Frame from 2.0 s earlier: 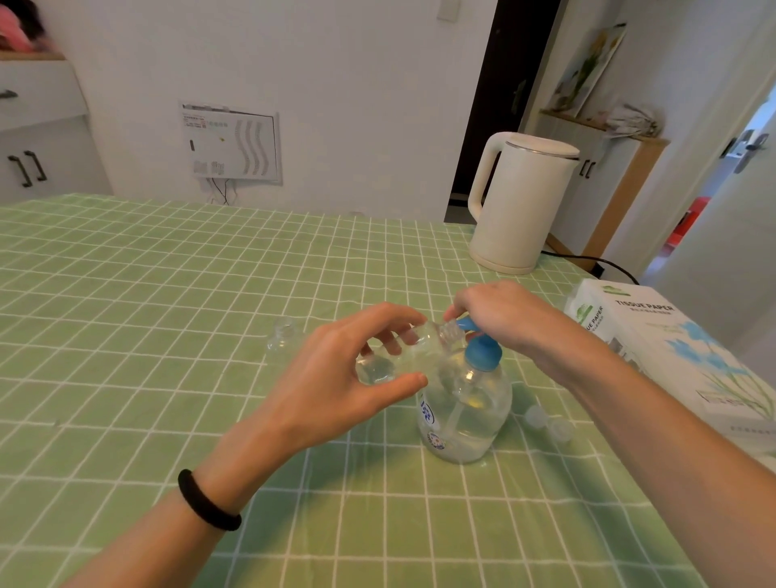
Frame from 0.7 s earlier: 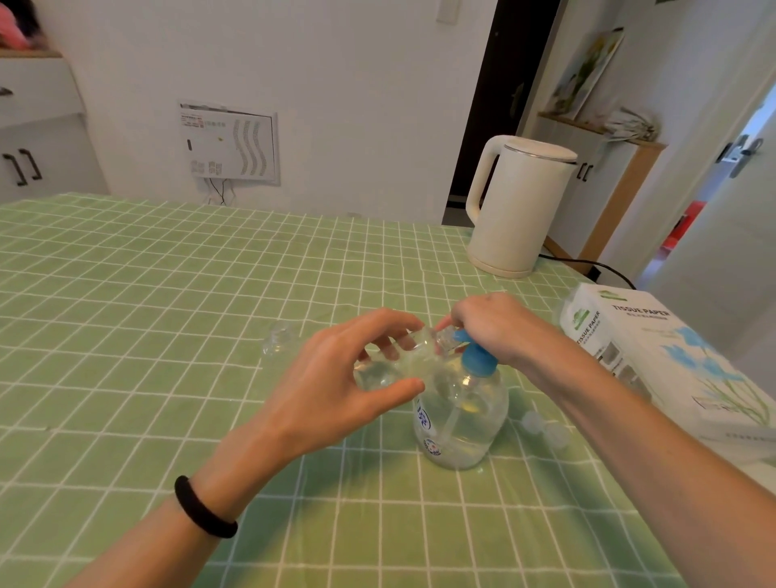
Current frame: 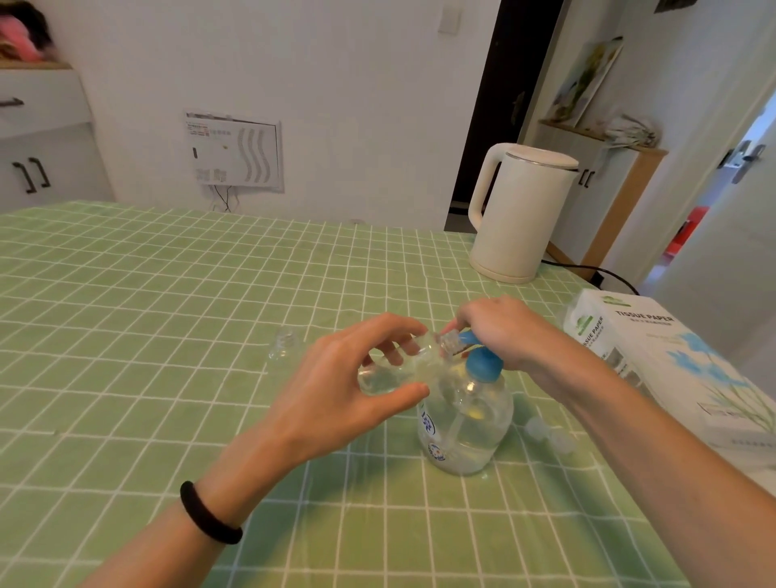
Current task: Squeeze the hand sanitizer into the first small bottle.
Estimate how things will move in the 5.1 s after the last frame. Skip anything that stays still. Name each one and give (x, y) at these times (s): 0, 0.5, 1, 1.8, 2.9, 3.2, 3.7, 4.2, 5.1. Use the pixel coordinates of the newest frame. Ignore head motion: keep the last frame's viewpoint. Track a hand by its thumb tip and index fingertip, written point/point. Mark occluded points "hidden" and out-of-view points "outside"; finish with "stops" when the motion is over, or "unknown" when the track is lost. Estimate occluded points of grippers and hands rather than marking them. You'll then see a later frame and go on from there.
right hand: (462, 323)/(445, 338) (461, 322)/(440, 339) (465, 325)/(467, 335) (467, 318)/(462, 338) (466, 318)/(447, 338) stops

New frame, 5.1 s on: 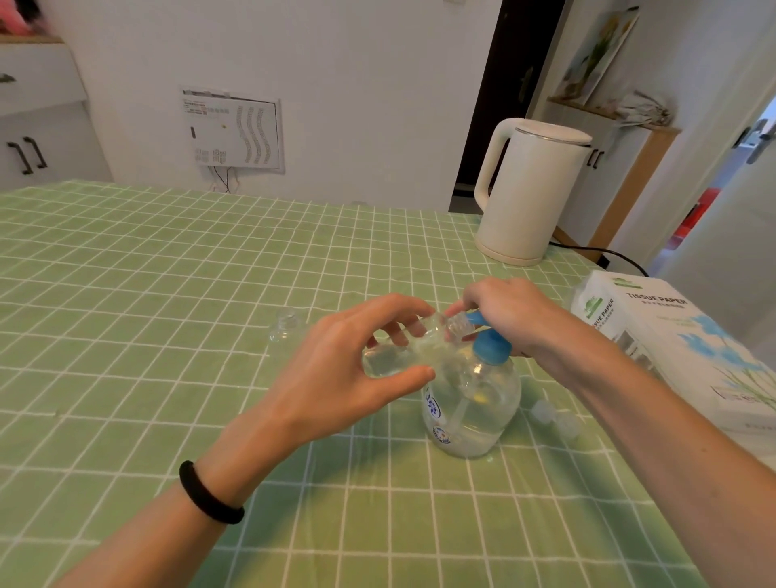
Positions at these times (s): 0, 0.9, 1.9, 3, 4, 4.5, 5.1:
right hand: (472, 301)/(452, 322) (468, 299)/(452, 316) (473, 310)/(472, 325) (470, 300)/(457, 322) (470, 298)/(453, 315) (469, 299)/(446, 315) (465, 297)/(440, 311)

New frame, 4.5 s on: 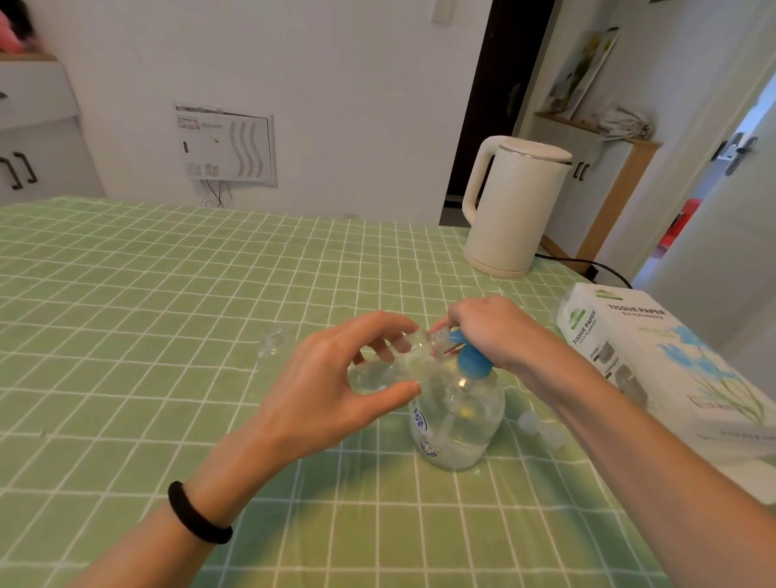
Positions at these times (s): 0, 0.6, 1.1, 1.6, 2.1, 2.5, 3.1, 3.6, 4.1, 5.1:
right hand: (454, 312)/(433, 328) (451, 310)/(427, 325) (441, 308)/(415, 317) (435, 303)/(410, 313) (441, 300)/(415, 312) (441, 296)/(419, 311) (432, 289)/(405, 311) (427, 298)/(411, 328) (419, 302)/(402, 331) (414, 315)/(401, 338)

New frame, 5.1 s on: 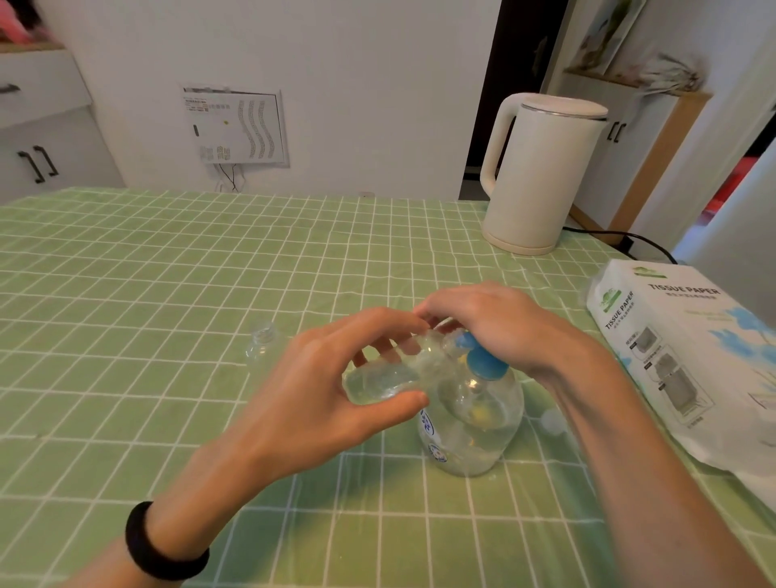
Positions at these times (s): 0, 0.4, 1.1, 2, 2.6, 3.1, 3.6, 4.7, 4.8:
left hand: (425, 391)/(426, 328) (424, 381)/(427, 313) (417, 385)/(421, 313) (415, 380)/(412, 327) (413, 371)/(413, 324) (414, 373)/(414, 324) (413, 375)/(417, 322) (419, 385)/(423, 321) (419, 384)/(423, 319)
right hand: (418, 306)/(403, 332) (432, 292)/(406, 319) (437, 299)/(406, 323) (440, 280)/(410, 295) (445, 284)/(412, 297) (449, 281)/(420, 295) (451, 278)/(430, 298) (453, 285)/(451, 302) (453, 286)/(449, 302)

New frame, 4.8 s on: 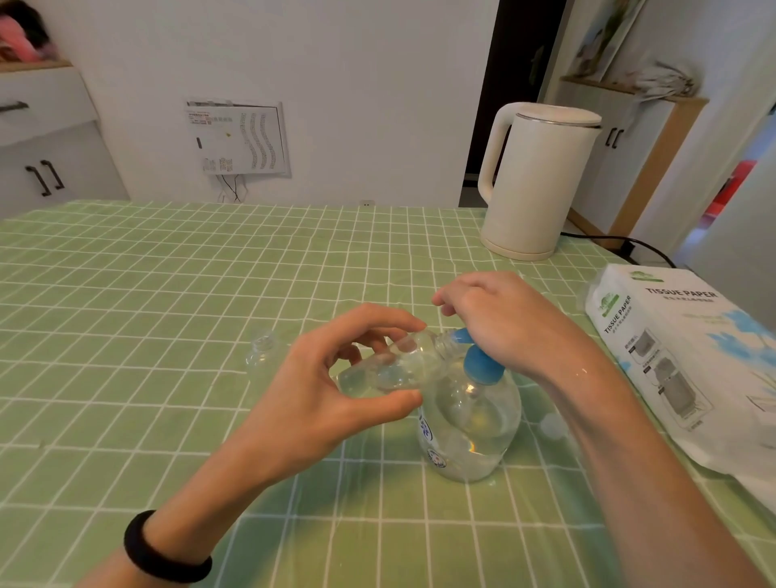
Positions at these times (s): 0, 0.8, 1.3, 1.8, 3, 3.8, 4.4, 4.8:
right hand: (450, 292)/(446, 308) (441, 306)/(413, 317) (422, 308)/(407, 337) (431, 295)/(407, 327) (439, 283)/(429, 239) (447, 267)/(436, 242) (443, 266)/(430, 249) (442, 287)/(413, 284)

